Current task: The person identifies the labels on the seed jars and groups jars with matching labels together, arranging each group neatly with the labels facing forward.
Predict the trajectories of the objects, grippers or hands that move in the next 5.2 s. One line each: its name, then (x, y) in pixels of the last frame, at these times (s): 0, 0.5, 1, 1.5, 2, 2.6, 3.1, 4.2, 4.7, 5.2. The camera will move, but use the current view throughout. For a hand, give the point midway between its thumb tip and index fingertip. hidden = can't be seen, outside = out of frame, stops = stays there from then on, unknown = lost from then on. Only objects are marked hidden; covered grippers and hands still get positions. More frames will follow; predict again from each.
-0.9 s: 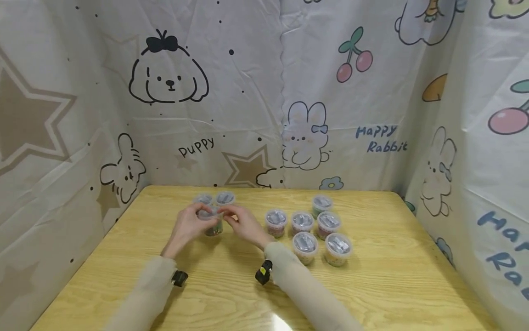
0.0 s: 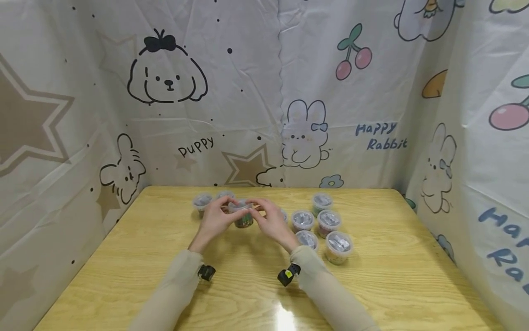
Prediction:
seed jar with teal-green label: (241, 214) (248, 215) (250, 212) (252, 213) (254, 214) (258, 215) (258, 214) (261, 211) (264, 206) (274, 202)
left hand: (244, 207) (249, 206) (251, 202) (254, 205) (252, 206) (254, 206) (255, 207) (255, 203) (262, 201) (270, 199)
right hand: (247, 204) (253, 204) (257, 206) (258, 208) (262, 206) (264, 209) (262, 207) (267, 206) (270, 200) (280, 197)

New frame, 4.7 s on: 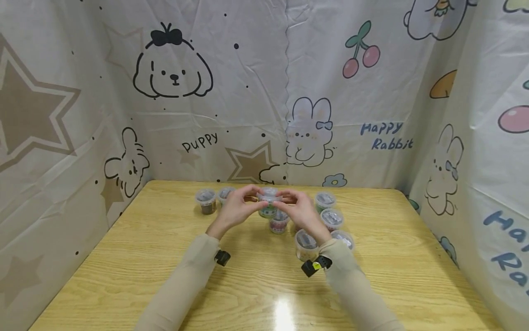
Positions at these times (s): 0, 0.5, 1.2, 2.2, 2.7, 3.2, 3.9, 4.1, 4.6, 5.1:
seed jar with teal-green label: (268, 203) (278, 200) (286, 196) (301, 193) (303, 198) stops
left hand: (266, 198) (274, 197) (282, 194) (298, 194) (298, 198) (295, 201) (294, 199) (294, 200) (290, 191) (272, 190)
right hand: (274, 198) (283, 195) (293, 196) (306, 196) (307, 201) (307, 205) (307, 204) (307, 203) (303, 197) (279, 197)

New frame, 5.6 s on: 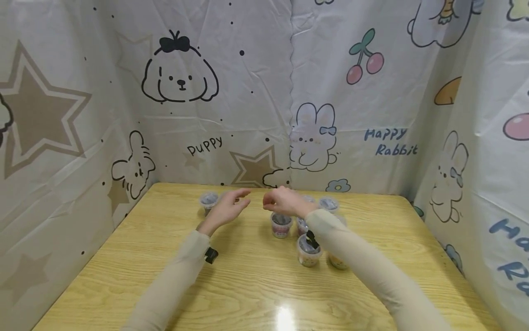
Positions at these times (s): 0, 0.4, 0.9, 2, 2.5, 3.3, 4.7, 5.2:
dark seed jar with yellow label: (209, 202) (210, 203) (211, 204) (210, 205) (209, 208) (223, 211) (254, 207) (259, 206)
left hand: (251, 194) (231, 195) (213, 198) (212, 206) (211, 209) (223, 213) (252, 203) (255, 202)
right hand: (263, 207) (251, 210) (233, 213) (219, 213) (217, 215) (229, 211) (258, 203) (265, 201)

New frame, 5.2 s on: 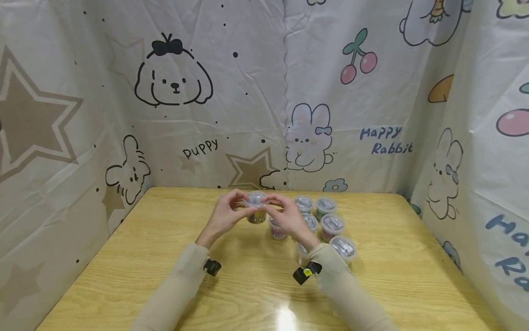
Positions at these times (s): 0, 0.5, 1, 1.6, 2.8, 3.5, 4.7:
dark seed jar with yellow label: (256, 208) (260, 214) (266, 209) (266, 212) (265, 216) (265, 215) (274, 228)
left hand: (252, 204) (254, 208) (261, 203) (260, 208) (258, 211) (260, 211) (266, 228)
right hand: (262, 203) (267, 208) (271, 206) (273, 206) (272, 210) (272, 211) (280, 227)

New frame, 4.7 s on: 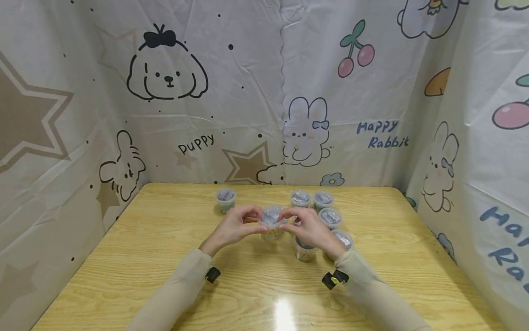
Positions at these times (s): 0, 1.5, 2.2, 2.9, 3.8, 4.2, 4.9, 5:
dark seed jar with yellow label: (272, 223) (276, 241) stops
left hand: (264, 224) (268, 242) (267, 242) (256, 218) (226, 195) (225, 199) (227, 204) (226, 204)
right hand: (278, 222) (282, 241) (282, 240) (271, 220) (238, 201) (239, 197) (235, 201) (235, 202)

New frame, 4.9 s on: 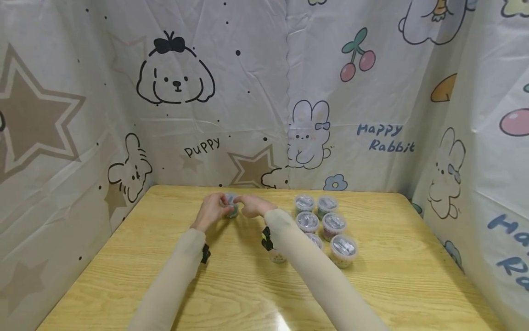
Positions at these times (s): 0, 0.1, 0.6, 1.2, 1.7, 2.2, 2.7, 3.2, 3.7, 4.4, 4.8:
seed jar with green label: (231, 206) (231, 206) (236, 205) (243, 206) (253, 204) (259, 202) (261, 202) (263, 202) stops
left hand: (231, 206) (231, 207) (233, 206) (239, 205) (247, 203) (255, 197) (258, 197) stops
right hand: (240, 204) (240, 205) (241, 201) (248, 199) (257, 200) (265, 198) (266, 198) (269, 198) stops

